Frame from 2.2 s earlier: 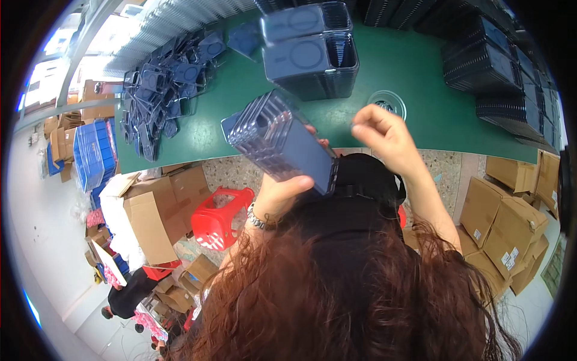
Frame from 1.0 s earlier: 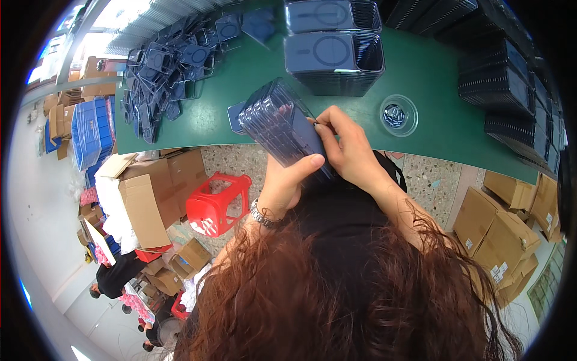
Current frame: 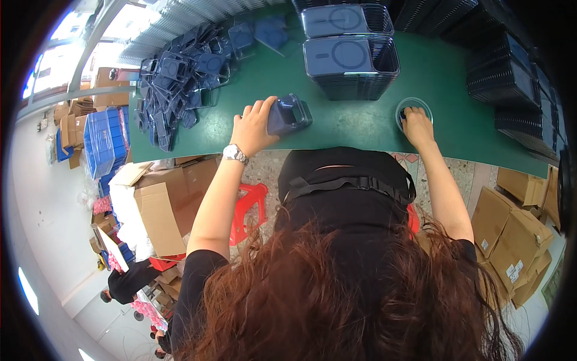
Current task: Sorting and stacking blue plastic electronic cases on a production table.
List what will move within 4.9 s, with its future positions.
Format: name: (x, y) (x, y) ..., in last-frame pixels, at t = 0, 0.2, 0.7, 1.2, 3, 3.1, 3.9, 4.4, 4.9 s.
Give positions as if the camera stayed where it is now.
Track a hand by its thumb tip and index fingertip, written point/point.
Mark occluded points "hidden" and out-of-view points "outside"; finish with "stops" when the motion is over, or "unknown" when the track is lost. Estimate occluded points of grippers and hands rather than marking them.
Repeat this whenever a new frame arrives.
bunch of blue phone cases: (285, 116) (285, 117) (259, 121) (303, 137) (279, 109) (281, 114) (272, 114) (257, 113) (234, 124)
left hand: (273, 137)/(274, 98) (275, 138)/(274, 100) (289, 143)/(268, 98) (358, 178)/(316, 113) (271, 131)/(263, 94) (272, 136)/(268, 100) (276, 135)/(258, 100) (275, 134)/(237, 103) (252, 143)/(248, 102)
right hand: (406, 120)/(408, 114) (407, 118)/(407, 115) (381, 123)/(378, 121) (343, 138)/(348, 134) (313, 118)/(315, 114) (308, 113)/(311, 111) (406, 115)/(409, 111) (404, 111)/(409, 109) (392, 104)/(390, 105)

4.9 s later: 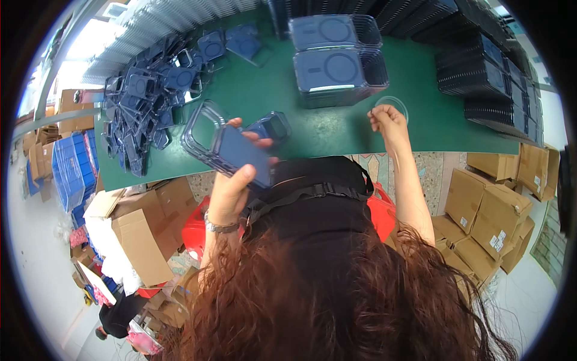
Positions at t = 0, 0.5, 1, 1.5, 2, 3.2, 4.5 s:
bunch of blue phone cases: (229, 147) (239, 146) (234, 140) (238, 134) (265, 136) (234, 145) (231, 139)
left hand: (255, 168)/(237, 121) (278, 178)/(255, 119) (276, 168)/(254, 121) (270, 163)/(238, 123) (259, 158)/(248, 124) (267, 166)/(252, 121) (267, 157)/(253, 120)
right hand: (373, 110)/(371, 110) (286, 143)/(286, 140) (268, 139)/(268, 134) (274, 132)/(271, 126) (386, 114)/(386, 108) (374, 114)/(373, 111) (260, 142)/(258, 137)

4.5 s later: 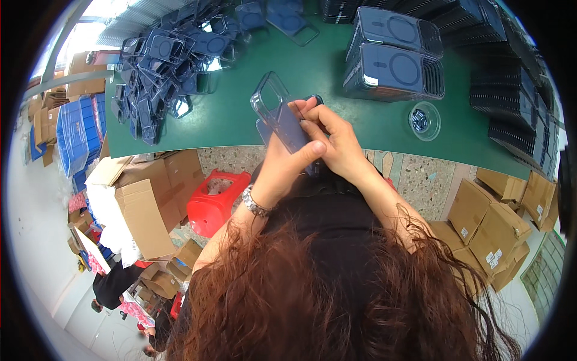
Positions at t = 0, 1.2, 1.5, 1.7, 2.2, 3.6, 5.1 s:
bunch of blue phone cases: (251, 17) (251, 17) (251, 17) (251, 17) (255, 19) outside (294, 14)
small clear bowl of buttons: (423, 121) (417, 120) (388, 122) (387, 127) hidden hidden hidden
left hand: (325, 146)/(303, 101) (286, 130)/(274, 86) (244, 42)/(252, 24) (248, 18)/(264, 6) (251, 17)/(268, 15) (269, 18)/outside (278, 39)/(286, 5)
right hand: (306, 126)/(304, 121) (399, 119)/(403, 119) (375, 127)/(377, 124) (374, 131)/(377, 126) (363, 140)/(367, 134) (371, 130)/(373, 128) (374, 123)/(377, 119)

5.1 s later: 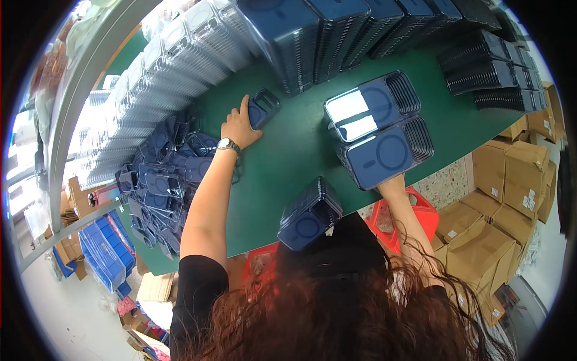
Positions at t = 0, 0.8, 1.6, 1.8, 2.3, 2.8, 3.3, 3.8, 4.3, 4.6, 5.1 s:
bunch of blue phone cases: (261, 108) (260, 233) (360, 318) (379, 306) (380, 280) (340, 262) (333, 257) (270, 274) (274, 269) (275, 283) (321, 299)
left hand: (257, 133)/(246, 94) (256, 241)/(258, 197) (372, 294)/(343, 246) (386, 286)/(361, 245) (388, 272)/(364, 242) (303, 251)/(293, 222) (303, 247)/(297, 217) (273, 253)/(265, 241) (273, 251)/(270, 238) (276, 263)/(257, 247) (315, 275)/(296, 246)
right hand: (378, 170)/(378, 163) (385, 168)/(385, 168) (366, 253)/(370, 250) (377, 249)/(379, 243) (374, 238)/(365, 229) (383, 177)/(382, 169) (358, 198)/(359, 187) (327, 202)/(325, 184) (335, 200)/(336, 183) (386, 172)/(384, 168) (381, 171)/(376, 165)

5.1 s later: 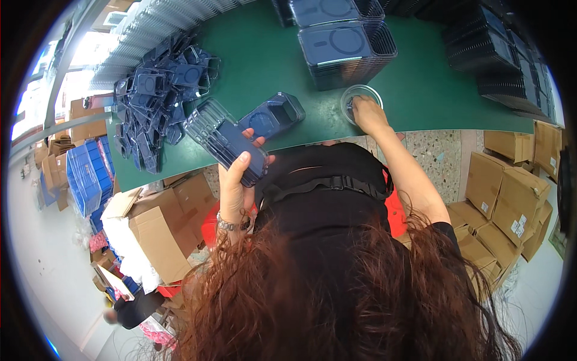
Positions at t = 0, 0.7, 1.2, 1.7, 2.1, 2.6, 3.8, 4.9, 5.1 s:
bunch of blue phone cases: (226, 142) (282, 131) (290, 130) (256, 118) (274, 114) (259, 114) (300, 120) (302, 128) (301, 128)
left hand: (245, 152)/(240, 129) (329, 169)/(301, 117) (334, 165)/(315, 128) (272, 148)/(240, 109) (265, 144)/(256, 101) (260, 144)/(242, 96) (354, 165)/(323, 115) (356, 178)/(324, 122) (352, 175)/(327, 127)
right hand: (357, 107)/(354, 102) (323, 139)/(327, 133) (319, 124)/(309, 114) (348, 108)/(347, 92) (360, 110)/(359, 103) (361, 107)/(358, 102) (328, 123)/(327, 112) (325, 131)/(327, 127) (326, 128)/(325, 125)

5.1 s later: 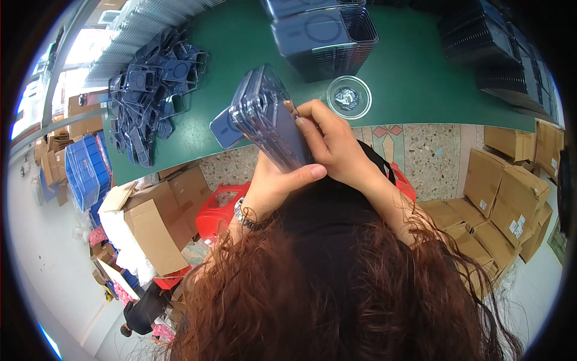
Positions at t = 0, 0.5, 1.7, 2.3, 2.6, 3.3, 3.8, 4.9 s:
bunch of blue phone cases: (271, 121) (270, 115) (273, 120) (213, 114) (241, 112) (250, 111) (247, 113) (258, 116)
left hand: (323, 170)/(302, 120) (310, 168)/(299, 110) (327, 164)/(304, 112) (268, 140)/(230, 104) (240, 139)/(214, 101) (242, 140)/(228, 101) (241, 141)/(227, 102) (304, 151)/(282, 95)
right hand: (300, 121)/(299, 118) (309, 119)/(299, 119) (305, 121)/(300, 119) (315, 110)/(313, 101) (347, 102)/(344, 95) (345, 101)/(344, 95) (344, 98)/(339, 93) (305, 112)/(305, 107)

